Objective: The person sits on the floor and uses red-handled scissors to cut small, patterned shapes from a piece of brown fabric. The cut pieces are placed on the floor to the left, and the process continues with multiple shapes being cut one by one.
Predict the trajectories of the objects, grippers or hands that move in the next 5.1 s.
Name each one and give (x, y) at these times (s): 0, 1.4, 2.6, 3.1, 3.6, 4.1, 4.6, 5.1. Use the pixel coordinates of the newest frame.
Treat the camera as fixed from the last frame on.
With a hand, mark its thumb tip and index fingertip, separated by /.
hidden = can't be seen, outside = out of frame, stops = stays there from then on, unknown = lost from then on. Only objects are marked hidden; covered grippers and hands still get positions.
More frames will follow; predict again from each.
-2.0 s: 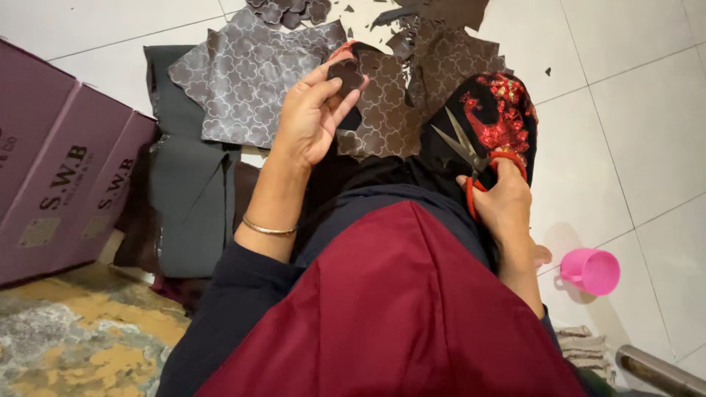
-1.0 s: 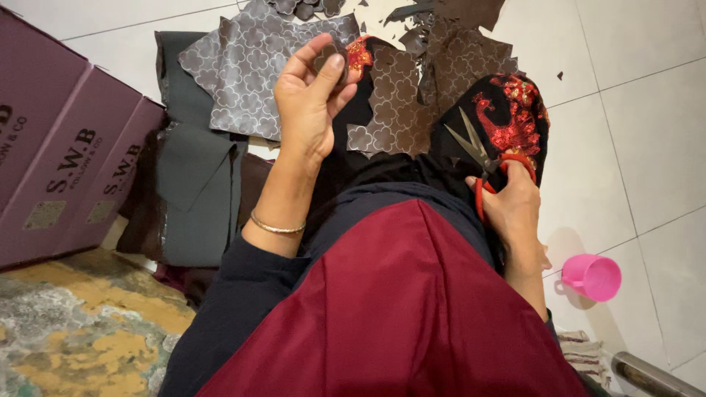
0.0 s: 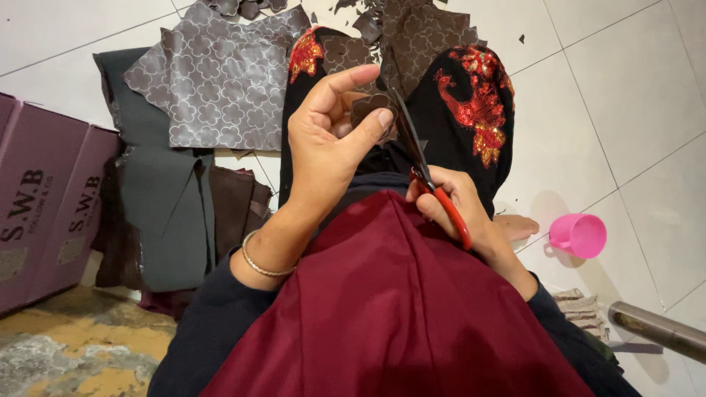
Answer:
red-handled scissors: (424, 174) (430, 156) (378, 92) (353, 79) (352, 99) (365, 94) (375, 92) (377, 65)
small brown flower-shaped fabric piece: (374, 116) (353, 97) (340, 38) (320, 31) (320, 56) (334, 53) (336, 48) (336, 20)
left hand: (386, 115)/(375, 69) (363, 100)/(346, 78) (339, 45)/(340, 28) (320, 39)/(322, 21) (317, 60)/(320, 43) (331, 58)/(335, 39) (336, 52)/(340, 34) (337, 25)/(341, 12)
right hand: (420, 202)/(414, 199) (418, 178)/(411, 169) (375, 107)/(360, 114) (353, 97)/(342, 110) (351, 119)/(345, 132) (365, 111)/(358, 131) (381, 107)/(377, 133) (377, 79)/(372, 99)

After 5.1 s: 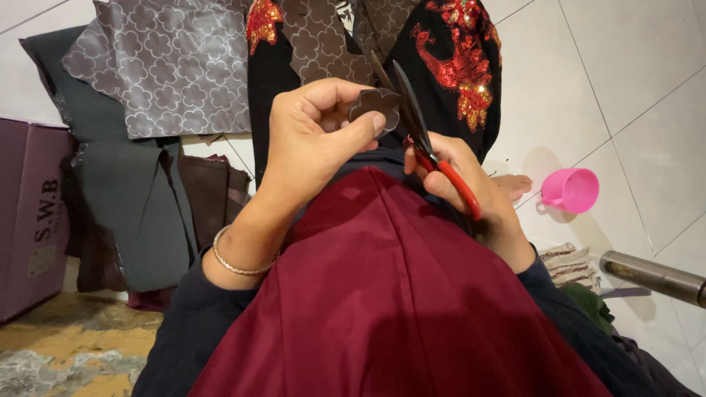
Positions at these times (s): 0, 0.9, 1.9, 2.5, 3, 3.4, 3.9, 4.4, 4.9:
red-handled scissors: (424, 148) (433, 141) (418, 133) (431, 122) (421, 128) (420, 128) (416, 128) (419, 133) (427, 109)
small brown flower-shaped fabric piece: (376, 110) (358, 108) (374, 92) (375, 83) (374, 90) (378, 93) (372, 91) (366, 101) (368, 76)
left hand: (379, 118)/(380, 99) (357, 110)/(375, 96) (365, 104)/(355, 81) (364, 91)/(363, 71) (365, 93)/(369, 73) (369, 96)/(374, 74) (362, 93)/(369, 73) (357, 102)/(364, 81) (357, 78)/(365, 58)
right hand: (434, 185)/(414, 172) (437, 173)/(418, 162) (422, 164)/(407, 159) (438, 153)/(422, 150) (430, 162)/(407, 151) (433, 160)/(405, 149) (430, 154)/(412, 155) (434, 161)/(420, 159) (443, 142)/(437, 141)

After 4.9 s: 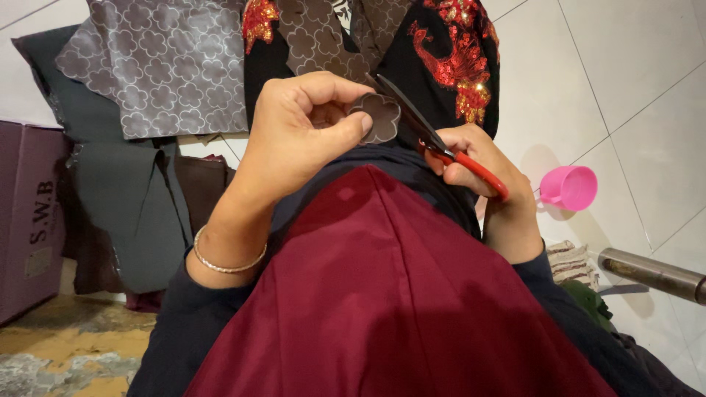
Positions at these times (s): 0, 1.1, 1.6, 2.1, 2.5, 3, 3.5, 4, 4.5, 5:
red-handled scissors: (437, 143) (455, 117) (470, 96) (482, 97) (482, 94) (483, 94) (482, 89) (479, 92) (502, 80) (516, 91)
small brown flower-shaped fabric piece: (376, 117) (369, 35) (397, 3) (413, 5) (413, 3) (419, 6) outside (430, 12) (443, 14) outside
left hand: (366, 120)/(374, 99) (365, 29)/(374, 6) outside (425, 5)/outside (428, 0)/outside (432, 1)/outside outside (443, 9)/outside (447, 10)/outside (468, 5)/outside
right hand: (455, 182)/(446, 172) (452, 154)/(444, 138) (465, 129)/(461, 124) (483, 131)/(491, 131) (481, 131)/(483, 131) (483, 123)/(483, 128) (479, 117)/(480, 123) (478, 120)/(472, 128) (496, 111)/(488, 112) (509, 130)/(504, 114)

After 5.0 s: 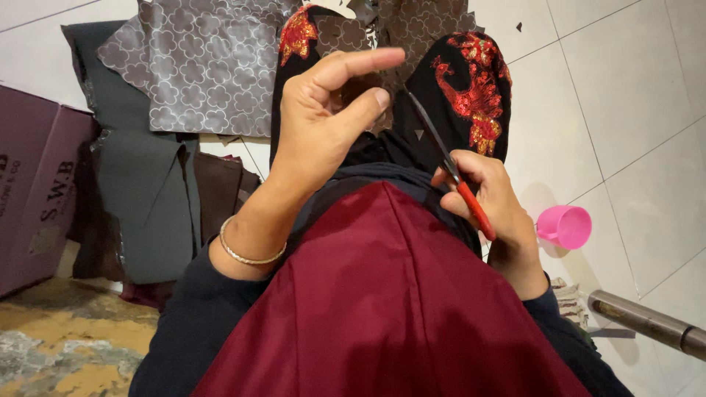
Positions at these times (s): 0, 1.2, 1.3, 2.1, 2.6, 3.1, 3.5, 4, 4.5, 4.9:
red-handled scissors: (451, 167) (438, 167) (438, 168) (428, 167) (447, 153) (449, 128) (421, 148) (393, 165) (397, 154) (399, 151)
small brown flower-shaped fabric piece: (375, 88) (359, 82) (360, 82) (344, 78) (348, 93) (381, 140) (358, 124) (338, 55) (352, 43) (355, 37)
left hand: (383, 95)/(391, 60) (375, 91)/(356, 9) (376, 92)/(357, 10) (361, 88)/(350, 24) (357, 114)/(357, 53) (363, 167)/(338, 150) (338, 150)/(342, 126) (332, 86)/(328, 54) (342, 74)/(339, 40) (345, 69)/(342, 34)
right hand: (440, 204)/(442, 185) (430, 204)/(429, 186) (428, 202)/(430, 188) (414, 197)/(433, 191) (436, 192)/(418, 167) (402, 154)/(398, 156) (394, 176)/(390, 168) (379, 189)/(386, 180) (378, 180)/(389, 171) (380, 177)/(393, 168)

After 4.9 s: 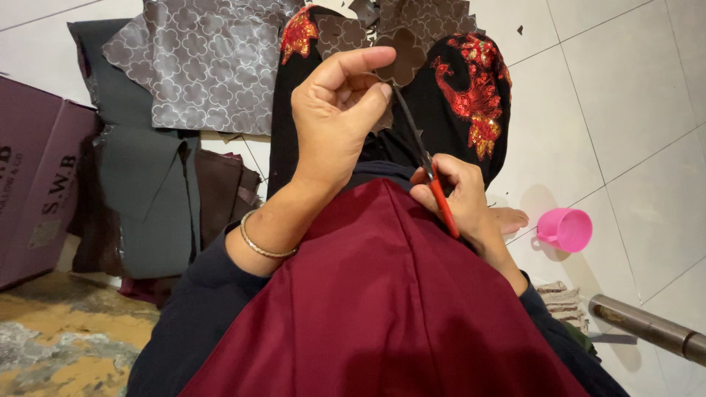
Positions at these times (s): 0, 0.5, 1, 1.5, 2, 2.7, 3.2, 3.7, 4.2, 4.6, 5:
red-handled scissors: (428, 164) (438, 170) (448, 191) (453, 203) (458, 217) (461, 222) (459, 225) (460, 229) (464, 235) (469, 243) (469, 243)
small brown flower-shaped fabric piece: (399, 57) (411, 70) (419, 102) (421, 128) (422, 145) (424, 162) (427, 173) (430, 179) (432, 176) (453, 205) (452, 202)
left hand: (387, 87)/(387, 55) (399, 99)/(400, 65) (405, 130)/(411, 95) (407, 153)/(412, 119) (405, 164)/(414, 137) (404, 177)/(418, 154) (407, 187)/(424, 166) (408, 193)/(427, 169) (415, 195)/(425, 163) (427, 220)/(445, 201) (424, 215)/(447, 199)
right hand: (410, 190)/(421, 181) (418, 197)/(430, 191) (431, 219)/(450, 213) (442, 229)/(451, 223) (448, 249)/(452, 230) (451, 249)/(459, 240) (449, 253)/(459, 244) (454, 258)/(457, 247) (467, 268)/(456, 256) (463, 279)/(463, 258) (464, 277)/(467, 263)

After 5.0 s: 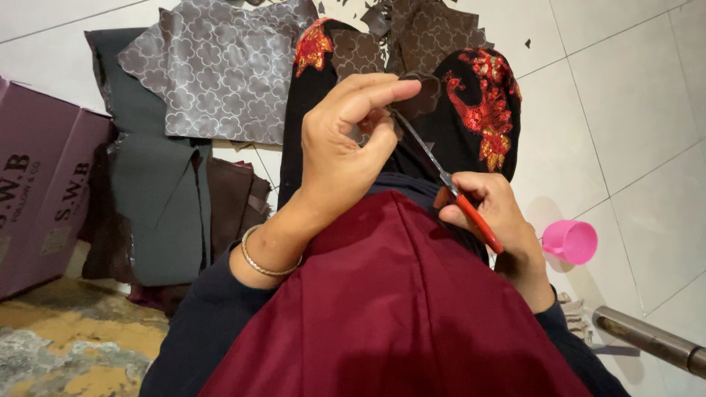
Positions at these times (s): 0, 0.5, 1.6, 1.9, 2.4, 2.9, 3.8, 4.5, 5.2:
red-handled scissors: (448, 181) (447, 172) (440, 196) (440, 202) (439, 201) (471, 214) (453, 215) (460, 220) (457, 214)
small brown flower-shaped fabric piece: (416, 96) (416, 97) (412, 120) (403, 125) (407, 129) (416, 127) (433, 128) stops
left hand: (386, 119)/(409, 86) (390, 116)/(417, 83) (387, 139)/(404, 111) (381, 144)/(399, 109) (381, 147)/(404, 112) (388, 152)/(409, 110) (412, 158)/(420, 120) stops
right hand: (440, 216)/(447, 207) (450, 205)/(444, 203) (434, 229)/(435, 220) (435, 230)/(447, 229) (442, 231)/(434, 231) (469, 244)/(464, 234) (440, 251)/(442, 228) (447, 251)/(443, 229) (437, 241)/(447, 219)

